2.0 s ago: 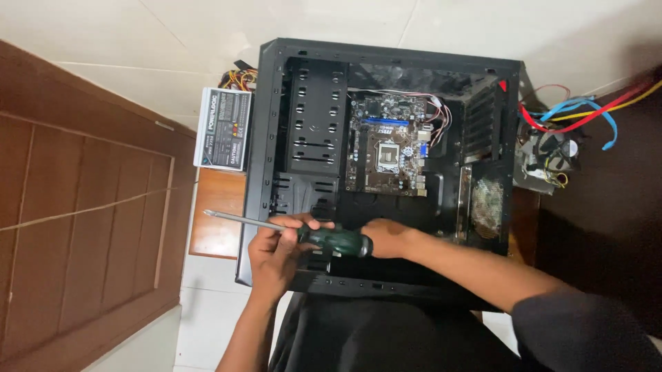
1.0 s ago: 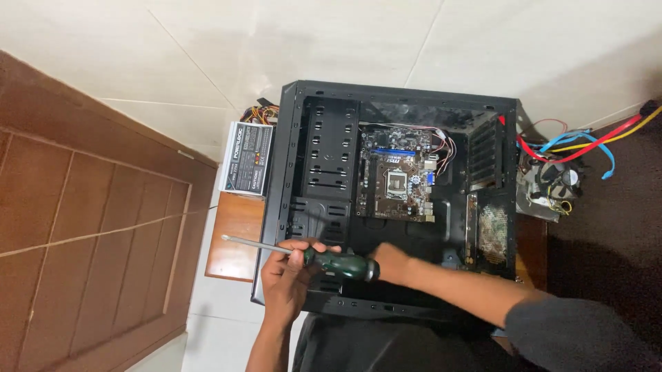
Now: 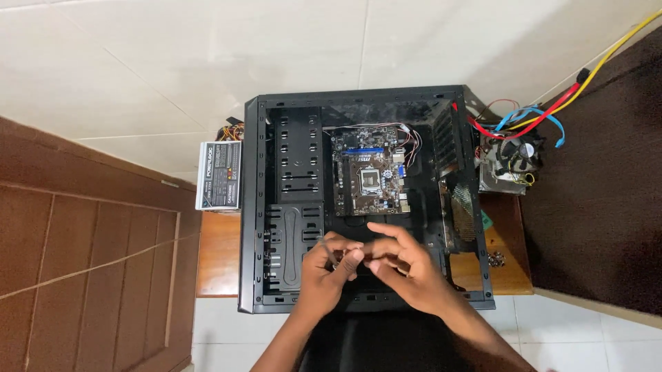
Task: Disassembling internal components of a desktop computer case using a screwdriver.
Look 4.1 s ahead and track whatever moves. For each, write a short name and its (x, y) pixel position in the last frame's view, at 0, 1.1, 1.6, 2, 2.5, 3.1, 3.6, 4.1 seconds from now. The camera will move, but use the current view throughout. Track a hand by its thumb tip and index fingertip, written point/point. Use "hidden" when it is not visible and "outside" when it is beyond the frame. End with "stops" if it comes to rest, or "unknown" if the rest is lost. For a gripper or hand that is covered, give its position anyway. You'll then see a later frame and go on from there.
green-handled screwdriver: (333, 258) (424, 217) (439, 206) (475, 208) (479, 207) (480, 210) (481, 213) (487, 205)
left hand: (360, 255)/(363, 250) (294, 221)/(292, 219) (345, 172)/(343, 169) (345, 169)/(343, 160) (334, 171)/(332, 169) (338, 164)/(330, 162) (338, 164)/(330, 163) (332, 168)/(330, 175)
right hand: (370, 272)/(367, 229) (425, 246)/(434, 227) (429, 231)/(438, 221) (457, 234)/(468, 224) (461, 236)/(470, 225) (462, 236)/(471, 227) (462, 239)/(471, 226) (465, 236)/(475, 223)

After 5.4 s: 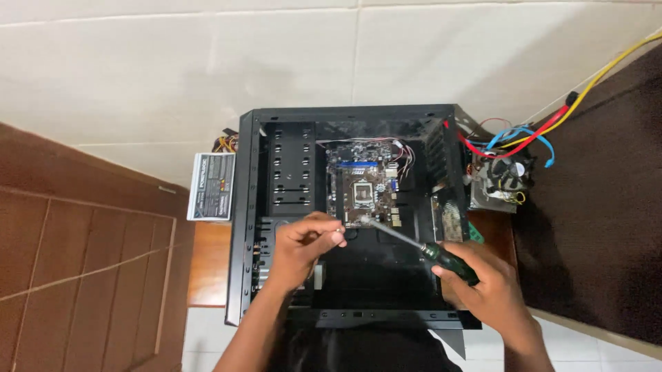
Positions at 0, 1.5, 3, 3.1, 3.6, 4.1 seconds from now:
green-handled screwdriver: (426, 249) (393, 278) (295, 297) (293, 299) (301, 291) (306, 289)
small silver screw: (340, 229) (312, 278) hidden hidden hidden hidden
left hand: (339, 237)/(341, 225) (312, 283)/(315, 273) (294, 283)/(298, 258) stops
right hand: (439, 271)/(440, 246) (439, 289)/(442, 265) (292, 326)/(291, 286) (290, 327)/(288, 289) (306, 315)/(304, 274) (304, 315)/(303, 274)

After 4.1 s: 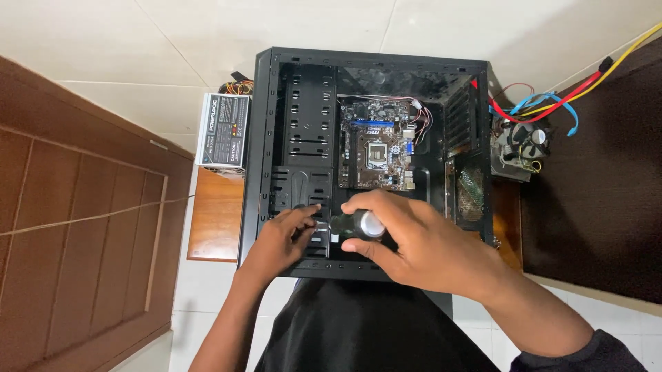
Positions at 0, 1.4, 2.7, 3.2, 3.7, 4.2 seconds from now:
green-handled screwdriver: (350, 224) (386, 213) (350, 230) (343, 235) stops
left hand: (311, 234)/(319, 208) (319, 228)/(306, 203) (317, 239)/(310, 210) (317, 237)/(310, 211) (317, 235)/(313, 204) (312, 236)/(309, 199)
right hand: (349, 249)/(344, 210) (410, 228)/(414, 195) (354, 254)/(351, 214) (341, 262)/(339, 222) stops

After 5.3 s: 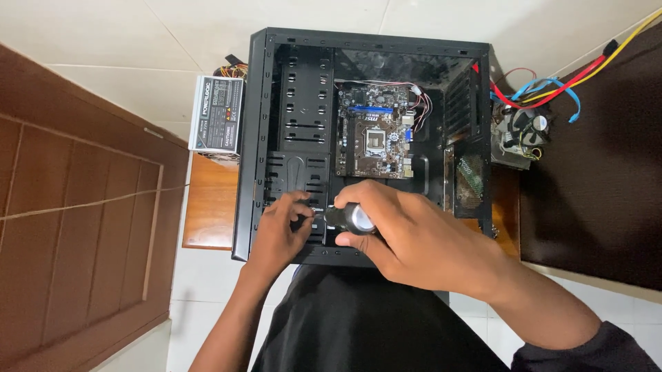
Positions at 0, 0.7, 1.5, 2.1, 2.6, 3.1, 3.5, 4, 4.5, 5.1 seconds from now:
green-handled screwdriver: (342, 217) (341, 218) (333, 211) (346, 203) (368, 190) (412, 185) (416, 194) (424, 198) (420, 198) (376, 203)
left hand: (312, 222)/(308, 200) (311, 222)/(304, 204) (310, 222)/(303, 197) (310, 221)/(303, 198) (302, 215)/(294, 199) (314, 213)/(316, 208) (307, 209)/(302, 198) (306, 214)/(303, 200) (314, 220)/(309, 207) (315, 218)/(312, 207)
right hand: (344, 241)/(344, 206) (343, 243)/(340, 206) (334, 236)/(332, 201) (347, 223)/(346, 188) (385, 202)/(386, 169) (451, 194)/(459, 163) (467, 206)/(476, 172) (486, 211)/(495, 175) (482, 206)/(482, 173) (391, 218)/(383, 177)

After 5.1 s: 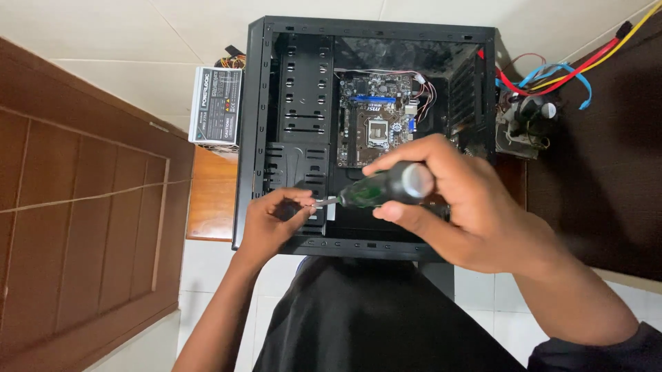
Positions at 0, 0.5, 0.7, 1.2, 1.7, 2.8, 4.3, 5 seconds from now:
green-handled screwdriver: (368, 192) (336, 198) (330, 198) (324, 192) (338, 178) (374, 169) (368, 199) (343, 208)
small silver screw: (313, 203) hidden hidden hidden hidden (313, 200) (286, 198) (293, 198)
left hand: (313, 210)/(311, 198) (313, 211)/(316, 186) (312, 213)/(314, 183) (309, 210)/(312, 182) (308, 214)/(311, 185) (311, 213)/(310, 188) (288, 201)/(260, 171) (294, 205)/(274, 173)
right hand: (383, 207)/(376, 165) (335, 221)/(333, 186) (325, 222)/(324, 190) (319, 216)/(321, 185) (336, 195)/(333, 163) (397, 176)/(394, 145) (355, 198)/(354, 184) (333, 214)/(335, 194)

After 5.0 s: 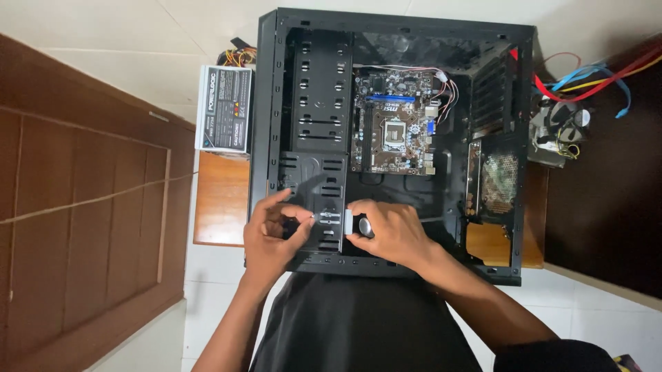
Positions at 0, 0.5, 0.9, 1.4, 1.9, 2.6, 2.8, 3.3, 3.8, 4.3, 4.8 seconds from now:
green-handled screwdriver: (363, 224) (492, 205) (549, 233) (542, 249) (505, 224) (516, 210) (450, 231) (392, 221) (384, 220) (361, 244) (348, 249)
small silver screw: (311, 216) (339, 219) (368, 222) (385, 233) (396, 250) hidden hidden hidden hidden hidden hidden
left hand: (313, 224)/(292, 190) (323, 224)/(307, 199) (364, 233)/(333, 190) (383, 243)/(343, 186) (388, 257)/(359, 229) (381, 284)/(378, 247) (376, 282)/(375, 245) (374, 276)/(366, 233) (374, 275)/(368, 232) (374, 275)/(366, 235) (362, 282)/(357, 247)
right hand: (352, 229)/(355, 209) (469, 233)/(495, 195) outside outside (583, 229)/(585, 196) (597, 226)/(649, 173) (489, 251)/(528, 193) (421, 231)/(430, 182) (405, 235)/(412, 186) (383, 257)/(362, 240) (347, 271)/(338, 239)

